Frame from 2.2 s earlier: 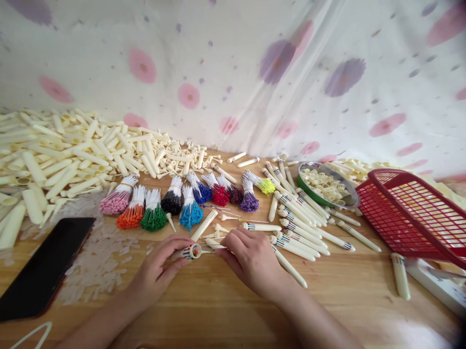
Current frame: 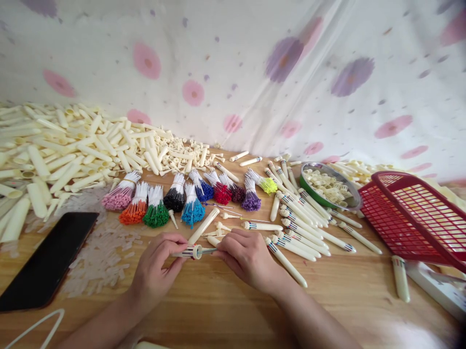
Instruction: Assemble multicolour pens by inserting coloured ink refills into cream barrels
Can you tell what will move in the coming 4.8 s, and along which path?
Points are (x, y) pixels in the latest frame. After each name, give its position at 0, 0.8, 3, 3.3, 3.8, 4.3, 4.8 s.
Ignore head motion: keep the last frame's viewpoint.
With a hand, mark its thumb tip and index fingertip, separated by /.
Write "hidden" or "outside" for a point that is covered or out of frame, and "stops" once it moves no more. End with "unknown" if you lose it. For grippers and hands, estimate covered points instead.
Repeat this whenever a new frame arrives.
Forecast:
cream pen barrel: (186, 252) (180, 246) (209, 240) (189, 241) (182, 243) (182, 246) (192, 252)
metal tweezers: (210, 251) (248, 243) stops
yellow ink refill: hidden hidden hidden hidden (225, 235) (214, 248) (212, 250)
left hand: (179, 249)/(185, 252) (177, 245)/(177, 245) (211, 243)/(212, 240) (190, 241)/(190, 240) (178, 242)/(183, 242) (178, 244)/(180, 247) (186, 249)/(195, 252)
right hand: (217, 249)/(225, 256) (274, 180)/(277, 185) unknown

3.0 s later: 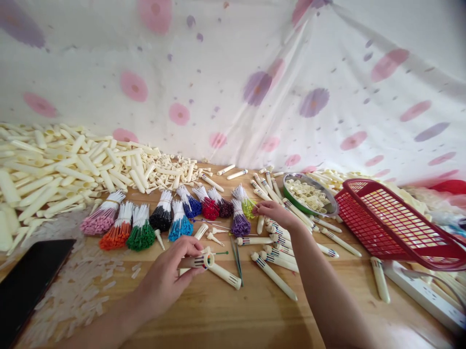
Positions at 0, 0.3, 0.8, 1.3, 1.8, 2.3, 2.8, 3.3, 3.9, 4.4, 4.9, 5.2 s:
cream pen barrel: (197, 261) (177, 263) (169, 266) (169, 269) (180, 275) (183, 273) (180, 271) (177, 268) (170, 258) (172, 268) (174, 267) (175, 269)
metal tweezers: (237, 260) (237, 260) (237, 260) (237, 260) (237, 260) (237, 260) hidden hidden (238, 263) (230, 239) (195, 269) (194, 271)
yellow ink refill: hidden hidden (213, 253) (202, 268) (199, 271) (197, 265) hidden hidden hidden hidden hidden hidden
left hand: (199, 264)/(199, 261) (177, 263)/(177, 262) (165, 266)/(170, 265) (164, 268)/(166, 271) (172, 273)/(182, 275) (181, 277)/(183, 268) (182, 276)/(183, 262) (178, 272)/(181, 263) (169, 264)/(168, 254) (169, 270)/(173, 261) (169, 269)/(171, 264) (170, 269)/(172, 266)

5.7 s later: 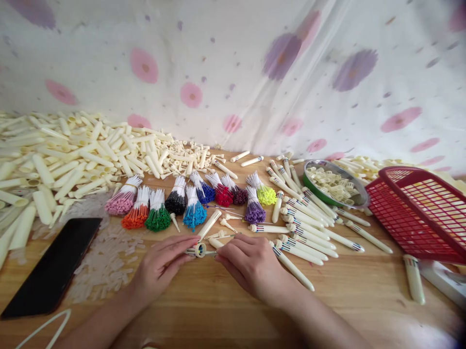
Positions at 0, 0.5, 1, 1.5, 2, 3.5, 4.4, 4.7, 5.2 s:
cream pen barrel: (195, 250) (198, 252) (193, 257) (195, 257) (189, 241) (196, 251) (199, 244) (199, 240) (203, 235)
metal tweezers: (211, 252) (214, 253) (212, 253) (212, 258) (234, 228) hidden (254, 257) stops
cream pen cap with stem: (226, 223) (226, 223) (226, 223) (226, 223) (226, 223) (216, 247) (221, 234) (222, 230) (220, 220)
left hand: (188, 254)/(199, 242) (188, 258)/(202, 242) (188, 256)/(194, 251) (191, 255)/(195, 253) (187, 247)/(189, 239) (196, 258)/(203, 243) (196, 247)/(200, 239) (191, 245)/(192, 248) (198, 247)/(197, 252)
right hand: (219, 254)/(222, 263) (221, 254)/(222, 263) (220, 259)/(220, 265) (222, 260)/(228, 273) (237, 237)/(241, 238) (222, 250)/(222, 248) (214, 229)/(223, 247) (222, 219)/(231, 239) (237, 209)/(237, 236)

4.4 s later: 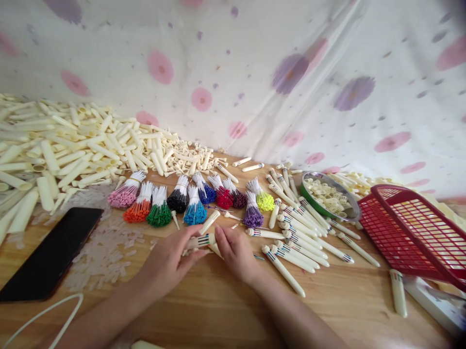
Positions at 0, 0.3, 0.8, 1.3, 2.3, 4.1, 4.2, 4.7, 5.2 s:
cream pen barrel: (199, 241) (199, 238) (204, 233) (206, 239) (204, 244) hidden (280, 208) (213, 257) (210, 265)
cream pen barrel: (147, 345) (147, 345) (147, 345) (147, 345) (147, 345) hidden hidden (189, 272) (192, 266)
cream pen cap with stem: (220, 234) (222, 230) (221, 220) (215, 218) (216, 218) hidden hidden (198, 252) hidden
left hand: (196, 244)/(200, 237) (192, 242)/(191, 245) (198, 244)/(196, 249) (201, 249)/(210, 240) (202, 242)/(202, 260) outside/(192, 348) (183, 343)/(192, 340) (193, 247)/(184, 266) (197, 258)/(196, 270)
right hand: (215, 228)/(222, 247) (223, 219)/(230, 240) (239, 211)/(237, 237) (215, 227)/(203, 231) (217, 227)/(203, 227) unknown

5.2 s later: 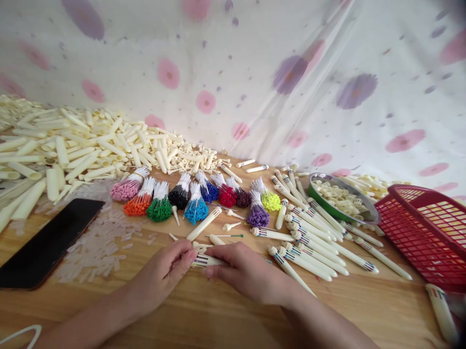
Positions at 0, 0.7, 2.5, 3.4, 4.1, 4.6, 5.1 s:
cream pen barrel: (189, 262) (193, 258) (79, 208) (114, 222) (113, 223) (105, 217) (112, 218)
left hand: (196, 252)/(194, 266) (195, 263)/(197, 258) (74, 185)/(79, 183) (111, 198)/(116, 194) (117, 196)/(115, 195) (102, 184)/(101, 187) (114, 187)/(120, 191)
right hand: (205, 273)/(205, 278) (265, 194)/(268, 208) (144, 192)/(142, 189) (127, 197)/(127, 196) (118, 205)/(115, 205) (127, 209)/(128, 211) (118, 232)/(124, 233)

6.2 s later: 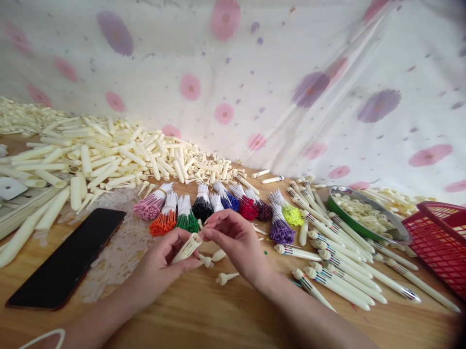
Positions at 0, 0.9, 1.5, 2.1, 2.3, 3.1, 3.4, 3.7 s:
cream pen barrel: (187, 249) (187, 250) (188, 250) (184, 255) (186, 258) (190, 278) stops
pink ink refill: (202, 229) (221, 224) (209, 234) (195, 256) hidden hidden hidden hidden
left hand: (198, 258)/(194, 246) (199, 259)/(195, 247) (199, 259)/(198, 246) (191, 259)/(194, 251) (192, 262)/(198, 252) (204, 277)/(210, 288) (202, 277)/(210, 289) (204, 278)/(214, 282)
right hand: (205, 231)/(212, 225) (237, 207)/(240, 206) (212, 231)/(214, 231) (207, 255)/(193, 261) (214, 257)/(194, 266) (216, 259)/(207, 270) stops

